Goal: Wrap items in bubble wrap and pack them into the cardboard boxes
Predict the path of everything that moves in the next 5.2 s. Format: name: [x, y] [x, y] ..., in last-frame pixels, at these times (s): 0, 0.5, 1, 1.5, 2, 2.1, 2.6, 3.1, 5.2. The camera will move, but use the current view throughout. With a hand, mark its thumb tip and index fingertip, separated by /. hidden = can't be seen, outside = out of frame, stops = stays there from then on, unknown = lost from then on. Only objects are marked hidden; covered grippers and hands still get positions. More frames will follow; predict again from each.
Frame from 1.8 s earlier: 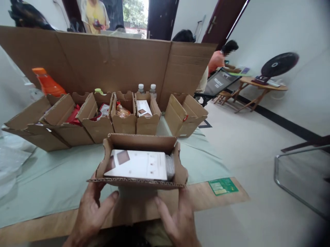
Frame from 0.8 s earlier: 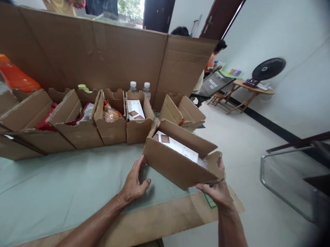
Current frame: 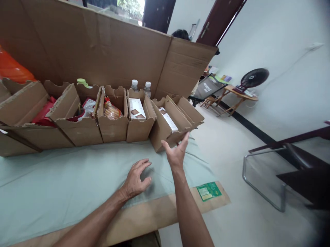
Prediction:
cardboard box with white carton: [169, 132] [163, 119] stops
cardboard box with white carton: [140, 117] [140, 117] [140, 117] [140, 117] [140, 117] [140, 117] [161, 176] [140, 165] [111, 147]
left hand: [148, 180]/[152, 165] [148, 180]/[153, 169] [148, 180]/[153, 170] [154, 161]/[156, 147] [101, 190]/[106, 182] [101, 194]/[106, 186] [96, 200]/[98, 185] [111, 180]/[111, 166] [7, 211]/[14, 212]

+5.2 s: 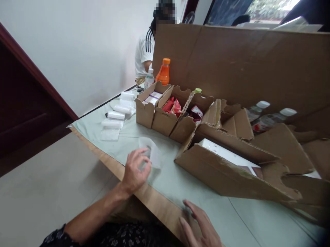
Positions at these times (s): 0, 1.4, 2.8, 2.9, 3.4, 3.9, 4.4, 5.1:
long bubble wrap strip: [150, 152] [134, 123] [168, 199] [164, 196] [177, 206] [196, 212] [198, 214] [166, 193]
left hand: [147, 160]/[149, 163] [137, 131]/[135, 121] [149, 177]/[141, 157] [152, 182]/[144, 160] [157, 187]/[154, 165] [165, 188]/[161, 169] [160, 184]/[160, 166] [151, 146]/[157, 136]
right hand: [183, 219]/[184, 201] [167, 193]/[172, 176] [187, 224]/[194, 209] [174, 216]/[191, 202] [213, 236]/[206, 232] outside outside outside/[183, 218]

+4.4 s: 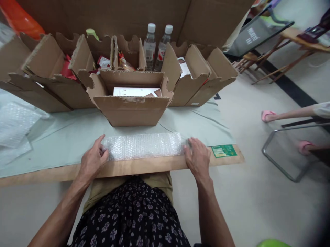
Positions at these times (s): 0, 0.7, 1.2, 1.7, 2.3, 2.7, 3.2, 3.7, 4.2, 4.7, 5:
long bubble wrap strip: [144, 146] [113, 152] [100, 157] [97, 143] [95, 141] [97, 142] [96, 146] [98, 148] [96, 144] [100, 158] [121, 154]
left hand: [107, 150]/[103, 136] [76, 125]/[79, 112] [83, 170]/[97, 156] [94, 162]/[94, 150] [97, 170]/[94, 157] [92, 159]/[95, 153] [90, 163]/[93, 156] [91, 162]/[93, 155] [81, 155]/[76, 147] [92, 161]/[92, 147] [92, 151]/[97, 136]
right hand: [185, 145]/[185, 138] [134, 178]/[131, 158] [108, 188]/[103, 180] [113, 166]/[111, 149] [114, 160]/[106, 159] [109, 155]/[106, 150] [107, 157]/[99, 152] [108, 156]/[103, 153] [107, 149]/[101, 144] [108, 163]/[111, 146] [129, 153]/[129, 150]

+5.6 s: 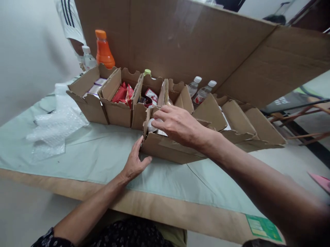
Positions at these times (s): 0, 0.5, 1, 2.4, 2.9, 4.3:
cardboard box with white carton: [178, 141] [180, 140] [181, 143] [198, 183] [207, 180] [214, 152]
long bubble wrap strip: [152, 126] [154, 130] [158, 132] [163, 159] [179, 150] [207, 127]
left hand: [150, 157]/[144, 137] [150, 157]/[145, 138] [151, 158]/[147, 138] [159, 191]/[153, 167] [167, 174]/[159, 151] [176, 177]/[186, 155]
right hand: [156, 124]/[156, 126] [160, 132]/[146, 131] [168, 130]/[159, 129] [200, 222]/[210, 207] [219, 218]/[238, 196] [203, 179]/[206, 177]

